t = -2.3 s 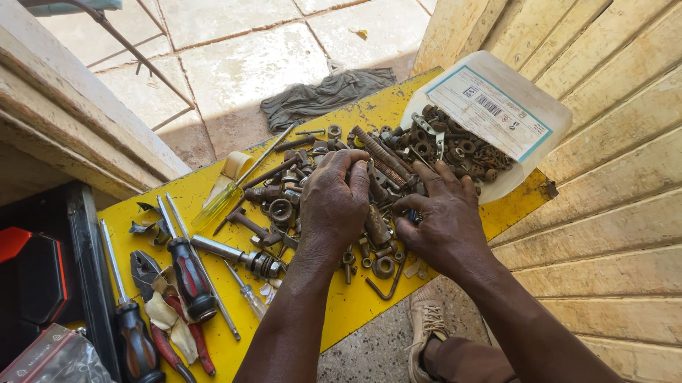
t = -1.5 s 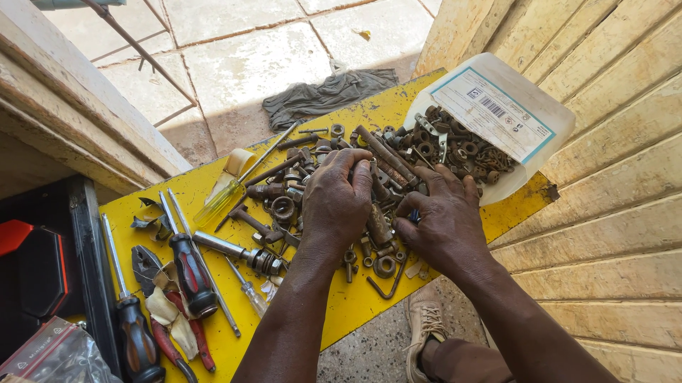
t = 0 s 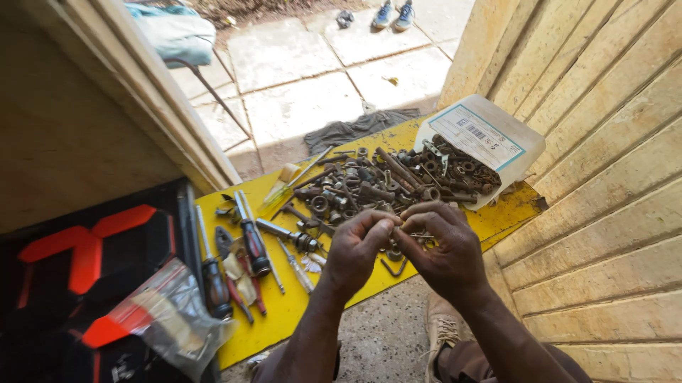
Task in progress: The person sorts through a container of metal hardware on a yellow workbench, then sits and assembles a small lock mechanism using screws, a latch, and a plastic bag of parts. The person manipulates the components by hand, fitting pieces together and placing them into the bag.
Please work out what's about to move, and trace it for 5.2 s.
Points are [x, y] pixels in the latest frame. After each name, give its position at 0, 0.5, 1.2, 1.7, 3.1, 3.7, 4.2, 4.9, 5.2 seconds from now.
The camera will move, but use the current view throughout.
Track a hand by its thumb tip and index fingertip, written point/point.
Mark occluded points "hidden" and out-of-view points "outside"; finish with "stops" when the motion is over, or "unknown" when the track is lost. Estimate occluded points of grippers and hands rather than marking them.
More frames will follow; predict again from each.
small metal screw: [400, 222] [356, 311] [286, 382] [265, 378] [248, 340] [244, 345] [238, 365] hidden hidden
left hand: [390, 223]/[403, 221] [342, 310]/[354, 297] outside/[287, 373] outside/[199, 378] [241, 377]/[231, 354] [238, 380]/[232, 352] [240, 379]/[226, 359] [231, 382]/[228, 375] [230, 381]/[227, 374]
right hand: [392, 234]/[404, 236] [364, 331]/[361, 314] outside [261, 367]/[267, 372] [254, 336]/[254, 339] [251, 341]/[254, 339] [244, 369]/[248, 361] [256, 354]/[253, 338] [258, 348]/[254, 335]

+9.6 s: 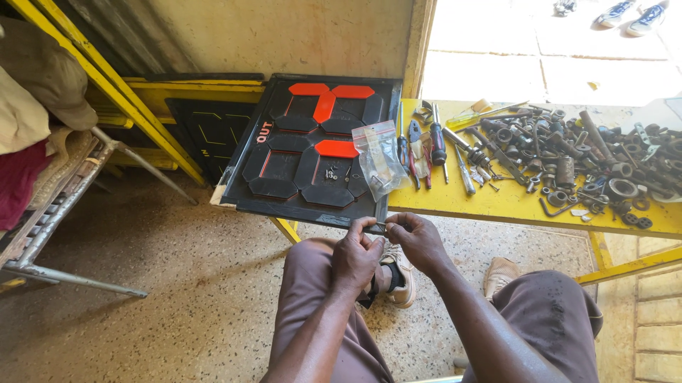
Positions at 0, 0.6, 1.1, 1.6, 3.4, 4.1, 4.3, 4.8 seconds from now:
right hand: [389, 225]/[388, 221] [409, 214]/[409, 212] [429, 202]/[428, 199] [471, 211]/[468, 210] [435, 291]/[433, 289] [508, 195]/[508, 190] [505, 181]/[506, 171] [505, 193]/[505, 184]

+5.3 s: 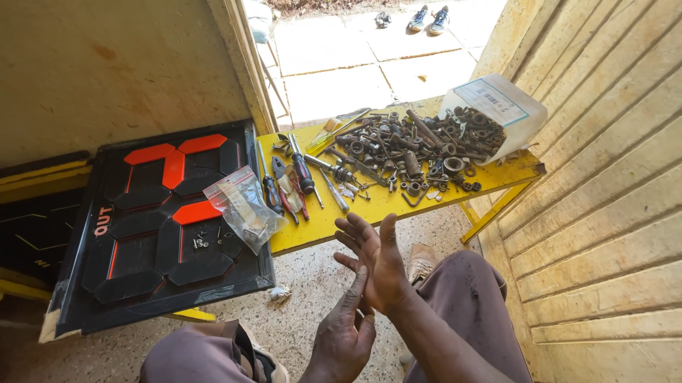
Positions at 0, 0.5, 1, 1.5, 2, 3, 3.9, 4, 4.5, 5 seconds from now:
clear zip bag with red stripe: [243, 207] [243, 207] [243, 207] [243, 207] [243, 207] [243, 207] [246, 211] [249, 208] [304, 260] [320, 289]
left hand: [372, 316]/[363, 267] [376, 321]/[377, 278] [379, 317]/[375, 277] [371, 298]/[370, 290] [371, 290]/[367, 281] [354, 297]/[351, 300] [235, 224]/[219, 220] [238, 219]/[232, 220] [291, 270]/[282, 270] [298, 283]/[302, 278]
right hand: [397, 222]/[345, 213] [415, 222]/[350, 214] [392, 219]/[345, 213] [411, 209]/[334, 212] [406, 212]/[327, 218] [340, 253]/[310, 248] [337, 249]/[333, 242] [336, 248]/[333, 242] [326, 263]/[315, 252] [339, 282]/[337, 269]

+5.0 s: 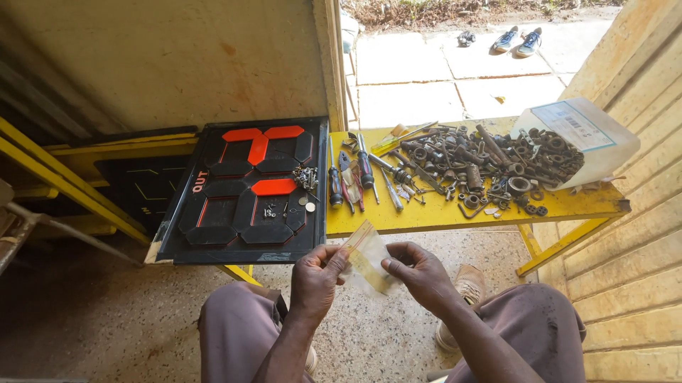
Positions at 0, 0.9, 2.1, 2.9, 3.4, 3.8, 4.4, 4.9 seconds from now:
clear zip bag with red stripe: [368, 259] [369, 280] [358, 283] [355, 281] [355, 281] [353, 280] [355, 281] [359, 281]
left hand: [348, 252]/[351, 251] [353, 267]/[360, 270] [345, 267]/[344, 262] [340, 263]/[340, 261] [340, 263]/[340, 262] [339, 262]/[339, 261] [339, 262]/[339, 261] [344, 266]/[341, 262]
right hand: [384, 263]/[384, 252] [386, 270]/[382, 269] [394, 275]/[393, 269] [392, 277]/[391, 271] [391, 277]/[392, 272] [392, 276]/[392, 271] [397, 269]/[388, 268] [394, 269]/[387, 268]

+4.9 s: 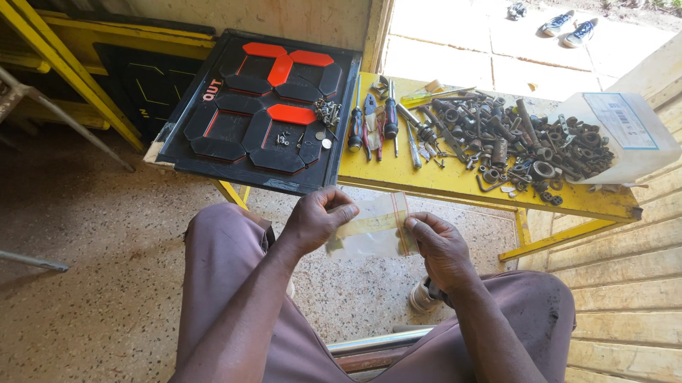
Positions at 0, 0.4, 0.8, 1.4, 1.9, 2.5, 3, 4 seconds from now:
clear zip bag with red stripe: [371, 226] [390, 235] [382, 242] [382, 237] [381, 236] [386, 238] [380, 254] hidden
left hand: [356, 209]/[353, 205] [379, 222]/[384, 227] [381, 223]/[385, 226] [379, 225]/[388, 229] [381, 225]/[390, 230] [388, 226]/[394, 230] [384, 237]/[384, 241] [377, 231]/[378, 238]
right hand: [406, 223]/[399, 220] [389, 230]/[385, 228] [378, 239]/[381, 226] [389, 229]/[387, 232] [392, 227]/[390, 231] [394, 228]/[394, 226] [387, 228]/[388, 239] [382, 231]/[376, 248]

